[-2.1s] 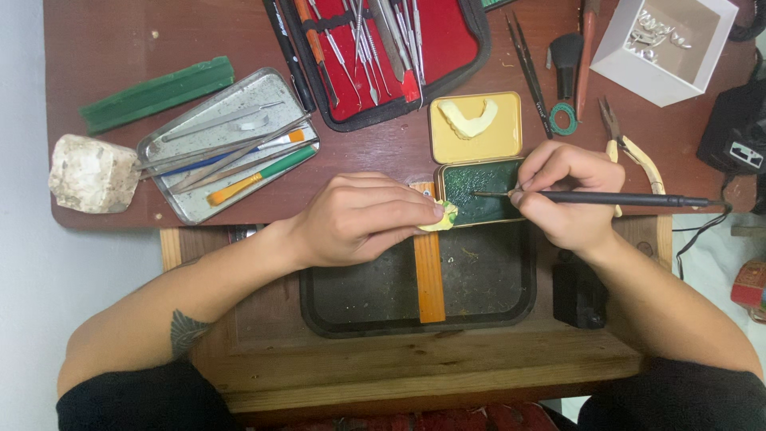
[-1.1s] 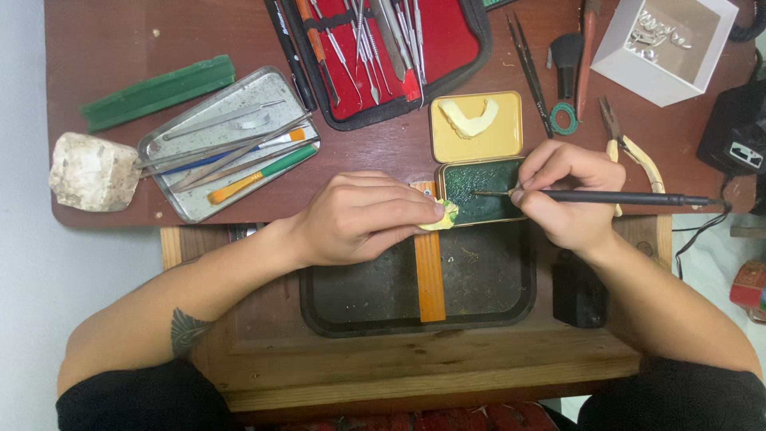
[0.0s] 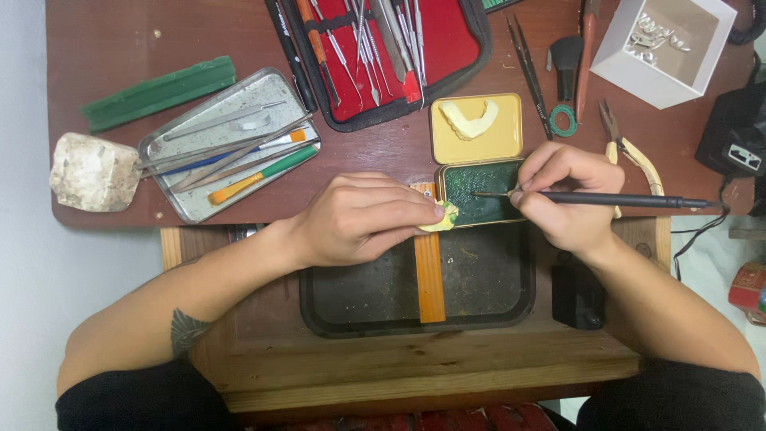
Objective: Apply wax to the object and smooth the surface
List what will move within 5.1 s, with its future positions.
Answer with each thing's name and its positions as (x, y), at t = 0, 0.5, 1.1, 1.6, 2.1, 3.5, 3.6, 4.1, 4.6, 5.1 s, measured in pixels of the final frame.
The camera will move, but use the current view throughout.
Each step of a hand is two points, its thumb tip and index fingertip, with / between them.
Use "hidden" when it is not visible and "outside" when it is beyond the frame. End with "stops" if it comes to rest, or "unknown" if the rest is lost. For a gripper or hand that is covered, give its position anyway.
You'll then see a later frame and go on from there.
right hand: (519, 191)/(535, 193) (520, 191)/(536, 193) (520, 190)/(537, 193) (520, 190)/(536, 192) (520, 190)/(537, 193) (519, 191)/(536, 193) (520, 191)/(538, 193) (521, 190)/(537, 193) (519, 191)/(537, 193) (531, 189)/(549, 186)

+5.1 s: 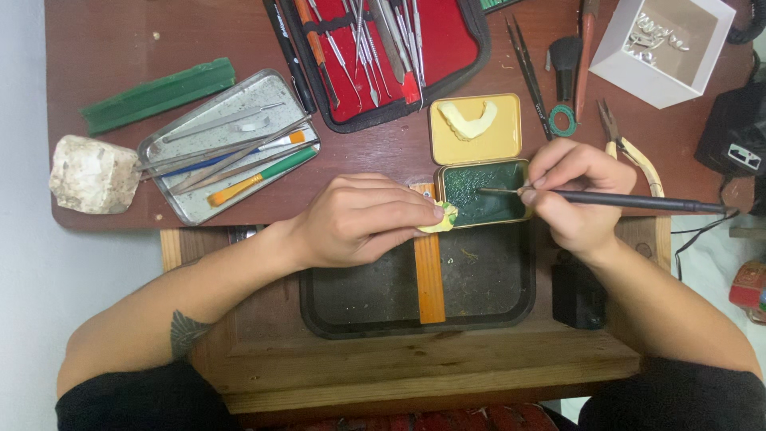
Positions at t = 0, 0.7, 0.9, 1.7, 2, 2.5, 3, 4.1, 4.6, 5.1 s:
black electric wax pen: (602, 199) (579, 208) stops
right hand: (529, 191)/(547, 188) (514, 218)/(530, 206) (518, 219)/(534, 204) (515, 219)/(533, 207) (515, 217)/(533, 205) stops

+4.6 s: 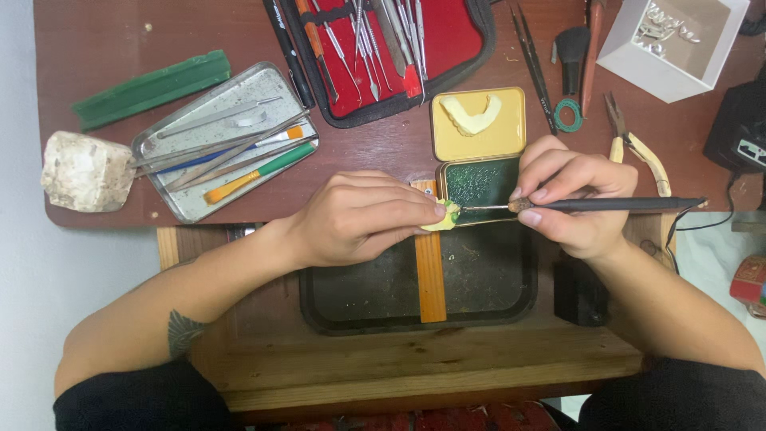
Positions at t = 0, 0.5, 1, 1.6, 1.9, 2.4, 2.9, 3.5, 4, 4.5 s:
yellow dental cast with green wax: (442, 215) (442, 216) (438, 214) (417, 204) (421, 204) (422, 194) (430, 201) (439, 201) stops
black electric wax pen: (585, 205) (584, 205) (596, 191) (603, 183) (605, 192) (590, 202) (579, 203) (571, 205) stops
left hand: (422, 234)/(439, 215) (422, 234)/(439, 215) (417, 222)/(432, 206) (392, 200)/(416, 177) (401, 211)/(425, 173) (413, 221)/(434, 158) (428, 234)/(437, 155) (430, 238)/(447, 158) (429, 241)/(454, 167) (427, 240)/(454, 164)
right hand: (521, 213)/(540, 200) (520, 214)/(539, 201) (542, 197)/(561, 186) (550, 186)/(570, 180) (539, 191)/(560, 185) (520, 189)/(540, 189) (507, 195)/(527, 193) (501, 197)/(517, 193) stops

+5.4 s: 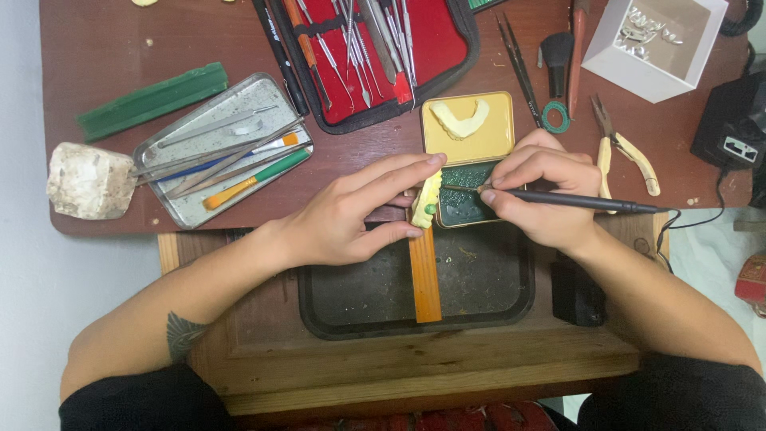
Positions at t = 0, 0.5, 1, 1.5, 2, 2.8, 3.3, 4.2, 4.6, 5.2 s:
black electric wax pen: (555, 199) (555, 197) (558, 198) (555, 197) (575, 199) (577, 199) (588, 203) (578, 204) stops
right hand: (487, 191)/(504, 188) (488, 190)/(505, 187) (490, 190)/(507, 188) (488, 189)/(505, 188) (503, 194)/(520, 190) (502, 195)/(522, 195) (514, 198)/(531, 195) (506, 198)/(526, 200) stops

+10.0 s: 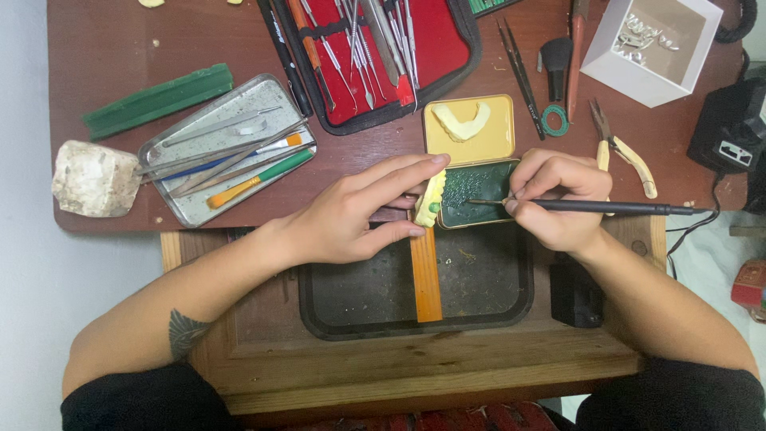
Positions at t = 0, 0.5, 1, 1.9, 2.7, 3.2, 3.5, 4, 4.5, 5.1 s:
yellow dental cast with green wax: (430, 198) (430, 198) (431, 198) (428, 199) (426, 209) stops
black electric wax pen: (582, 206) (582, 205) (583, 207) (561, 217) stops
left hand: (418, 237)/(443, 161) (419, 237)/(445, 161) (418, 238)/(446, 161) (418, 238)/(440, 162) (409, 244)/(439, 176) (410, 249)/(447, 183) stops
right hand: (511, 199)/(532, 200) (510, 200)/(531, 201) (511, 200)/(533, 201) (508, 226)/(526, 209) (515, 225)/(534, 207) (511, 229)/(525, 212) (512, 231)/(527, 214) (507, 229)/(523, 214) stops

